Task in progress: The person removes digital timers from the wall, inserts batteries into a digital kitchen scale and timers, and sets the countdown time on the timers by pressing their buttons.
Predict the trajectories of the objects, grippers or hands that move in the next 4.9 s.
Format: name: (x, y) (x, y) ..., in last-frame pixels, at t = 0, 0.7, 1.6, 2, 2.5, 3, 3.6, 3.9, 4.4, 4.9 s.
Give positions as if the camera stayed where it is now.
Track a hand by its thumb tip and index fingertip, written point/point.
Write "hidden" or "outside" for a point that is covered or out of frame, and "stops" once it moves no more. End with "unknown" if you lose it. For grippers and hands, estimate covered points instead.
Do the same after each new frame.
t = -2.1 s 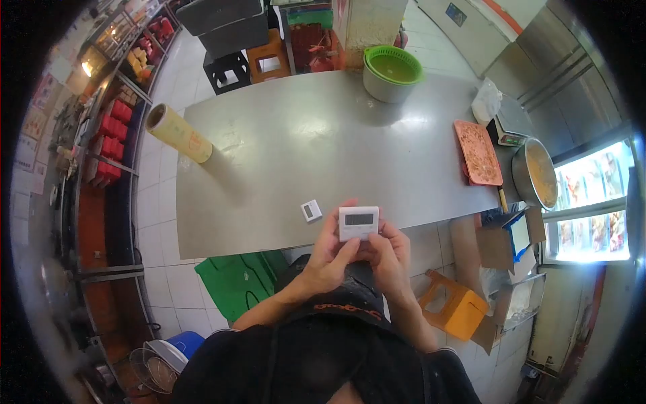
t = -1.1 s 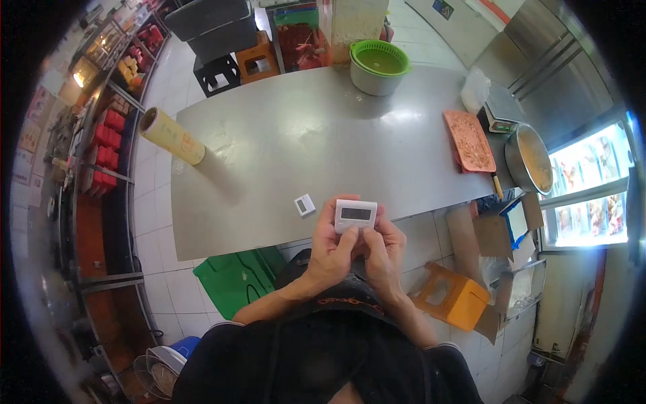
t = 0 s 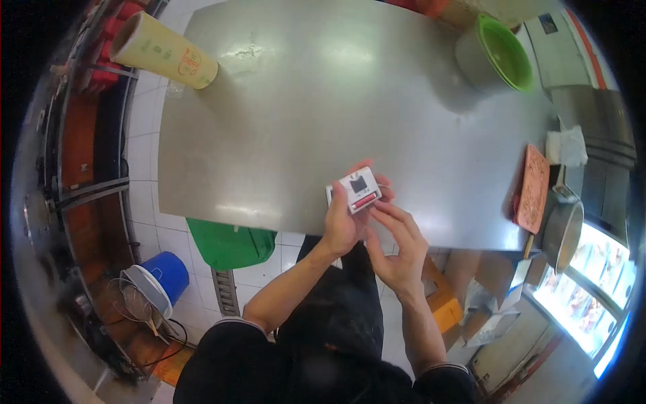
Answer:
white digital timer: (359, 189) (353, 83) stops
left hand: (332, 180)/(372, 163) (351, 88)/(342, 68) (353, 96)/(351, 77) (353, 95)/(351, 78) (354, 94)/(353, 77) (353, 96)/(352, 78) (347, 93)/(351, 79) (346, 89)/(351, 75) (343, 89)/(347, 77) (345, 89)/(346, 78)
right hand: (370, 231)/(375, 209) (362, 90)/(355, 86) (360, 94)/(353, 93) (361, 98)/(355, 91) stops

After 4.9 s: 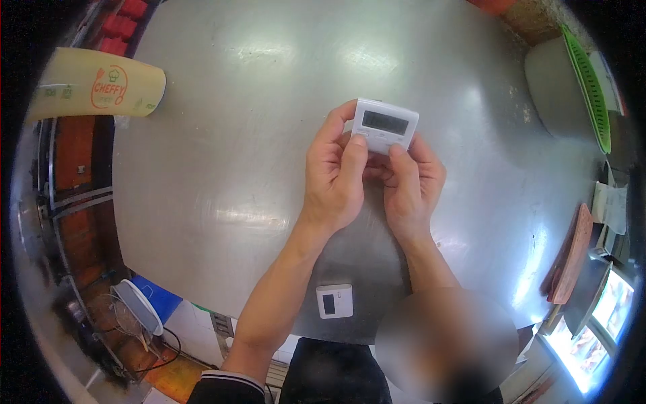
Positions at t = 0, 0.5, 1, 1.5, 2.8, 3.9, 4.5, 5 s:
white digital timer: (385, 127) (384, 129) (382, 129) (383, 130) (356, 121) stops
white digital timer with blank screen: (335, 301) (335, 301) (335, 301) (335, 301) (333, 233) (349, 150) (345, 155) (347, 155)
left hand: (363, 134)/(368, 105) (379, 145)/(378, 116) (377, 144)/(371, 107) (376, 146)/(371, 109) (357, 256)/(327, 219) (349, 148)/(350, 120) (338, 148)/(349, 131) (340, 156)/(354, 131)
right hand: (395, 146)/(380, 124) (396, 150)/(382, 127) (395, 146)/(379, 131) (395, 146)/(381, 133) (373, 160)/(359, 169) (364, 161)/(365, 130) (356, 165)/(359, 135) (358, 164)/(360, 136)

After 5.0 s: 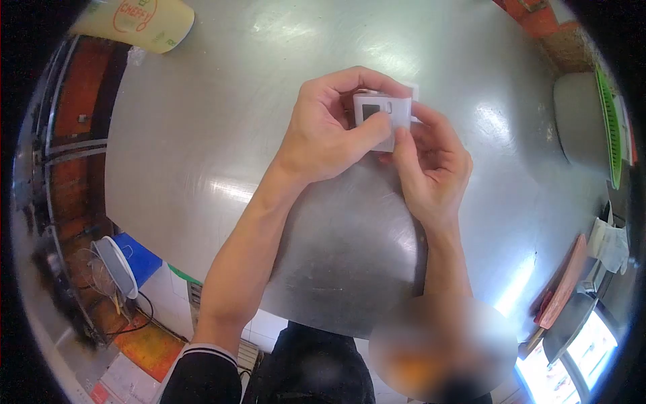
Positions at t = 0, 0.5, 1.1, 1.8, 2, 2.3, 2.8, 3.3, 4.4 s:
white digital timer with blank screen: (383, 123) (383, 122) (382, 123) (379, 123) (380, 119) (380, 122) (405, 121) (399, 120) (394, 115)
left hand: (381, 119)/(402, 95) (382, 116)/(403, 96) (379, 116)/(400, 96) (379, 117)/(400, 96) (376, 114)/(394, 96) (375, 116)/(393, 98) (404, 124)/(409, 87) (412, 132)/(420, 94) (368, 71)/(401, 70)
right hand: (397, 131)/(403, 105) (396, 133)/(404, 105) (395, 132)/(404, 107) (396, 132)/(403, 105) (397, 134)/(404, 103) (395, 134)/(404, 103) (422, 128)/(432, 114) (425, 127)/(433, 117) (417, 125)/(420, 124)

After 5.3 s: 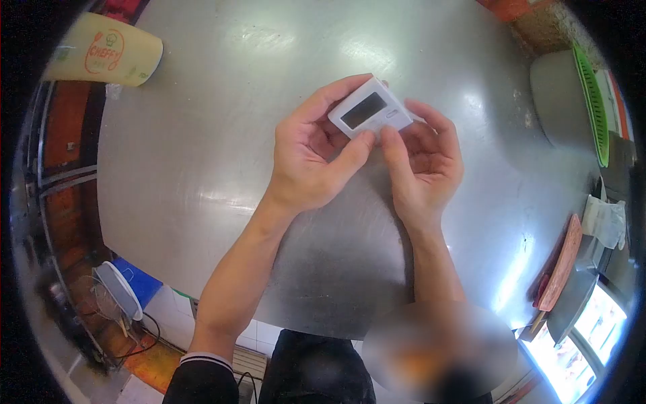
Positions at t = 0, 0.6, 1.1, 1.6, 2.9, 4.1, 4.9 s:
white digital timer with blank screen: (370, 112) (371, 117) (358, 124) (367, 135) (370, 115) (362, 135) (368, 144)
left hand: (371, 136)/(367, 78) (364, 127)/(357, 68) (352, 149)/(353, 64) (349, 168)/(365, 97) (365, 127)/(358, 81) (368, 161)/(374, 97) (366, 164)/(377, 99)
right hand: (383, 135)/(408, 104) (375, 141)/(393, 122) (353, 165)/(388, 100) (364, 174)/(384, 112) (371, 148)/(386, 128) (382, 158)/(377, 135) (381, 171)/(380, 122)

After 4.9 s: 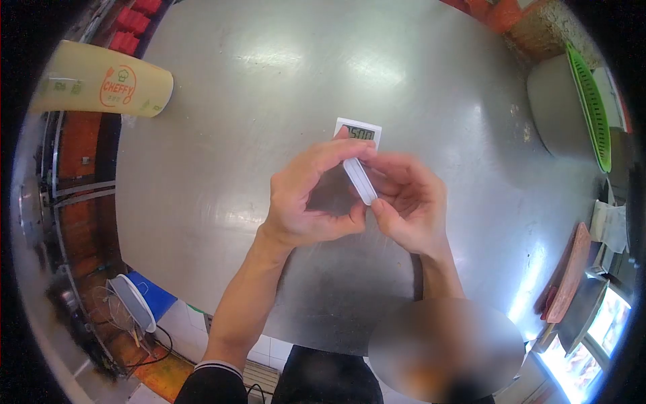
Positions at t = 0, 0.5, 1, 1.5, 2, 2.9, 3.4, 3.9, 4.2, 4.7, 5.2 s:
white digital timer with blank screen: (359, 181) (368, 166) (361, 177) (359, 173) (354, 185) (360, 188) (363, 185) (367, 185) (389, 172) (377, 166) (381, 179)
left hand: (359, 198)/(364, 142) (371, 202)/(358, 121) (362, 212)/(362, 137) (359, 206)/(359, 129) (351, 221)/(360, 141) (351, 227)/(366, 155) (360, 229)/(367, 150) (365, 229)/(369, 151) (365, 202)/(364, 147) (367, 182)/(360, 123) (372, 200)/(370, 147)
right hand: (372, 204)/(371, 159) (377, 206)/(381, 144) (369, 215)/(368, 153) (365, 213)/(368, 150) (363, 225)/(364, 167) (365, 218)/(383, 163) (365, 226)/(383, 170) (366, 228)/(385, 168) (397, 196)/(387, 156) (399, 187)/(373, 160) (392, 194)/(374, 170)

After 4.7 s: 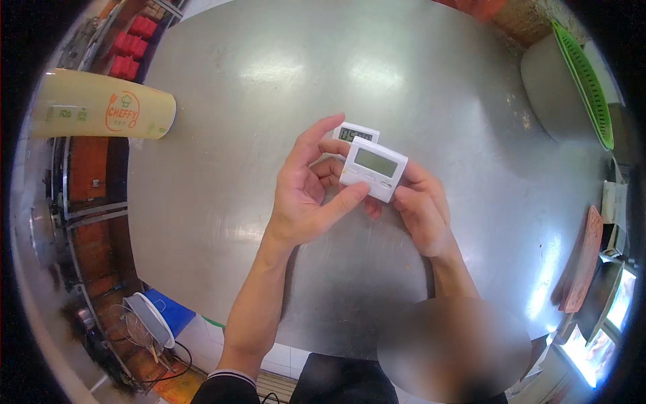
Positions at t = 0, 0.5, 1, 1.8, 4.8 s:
white digital timer with blank screen: (373, 170) (378, 182) (376, 180) (354, 177) hidden
left hand: (365, 186)/(352, 129) (372, 204)/(364, 152) (370, 201)/(361, 149) (358, 189)/(345, 147) unknown
right hand: (397, 189)/(370, 165) (392, 196)/(372, 174) (395, 201)/(371, 170) (374, 190)/(376, 160) unknown

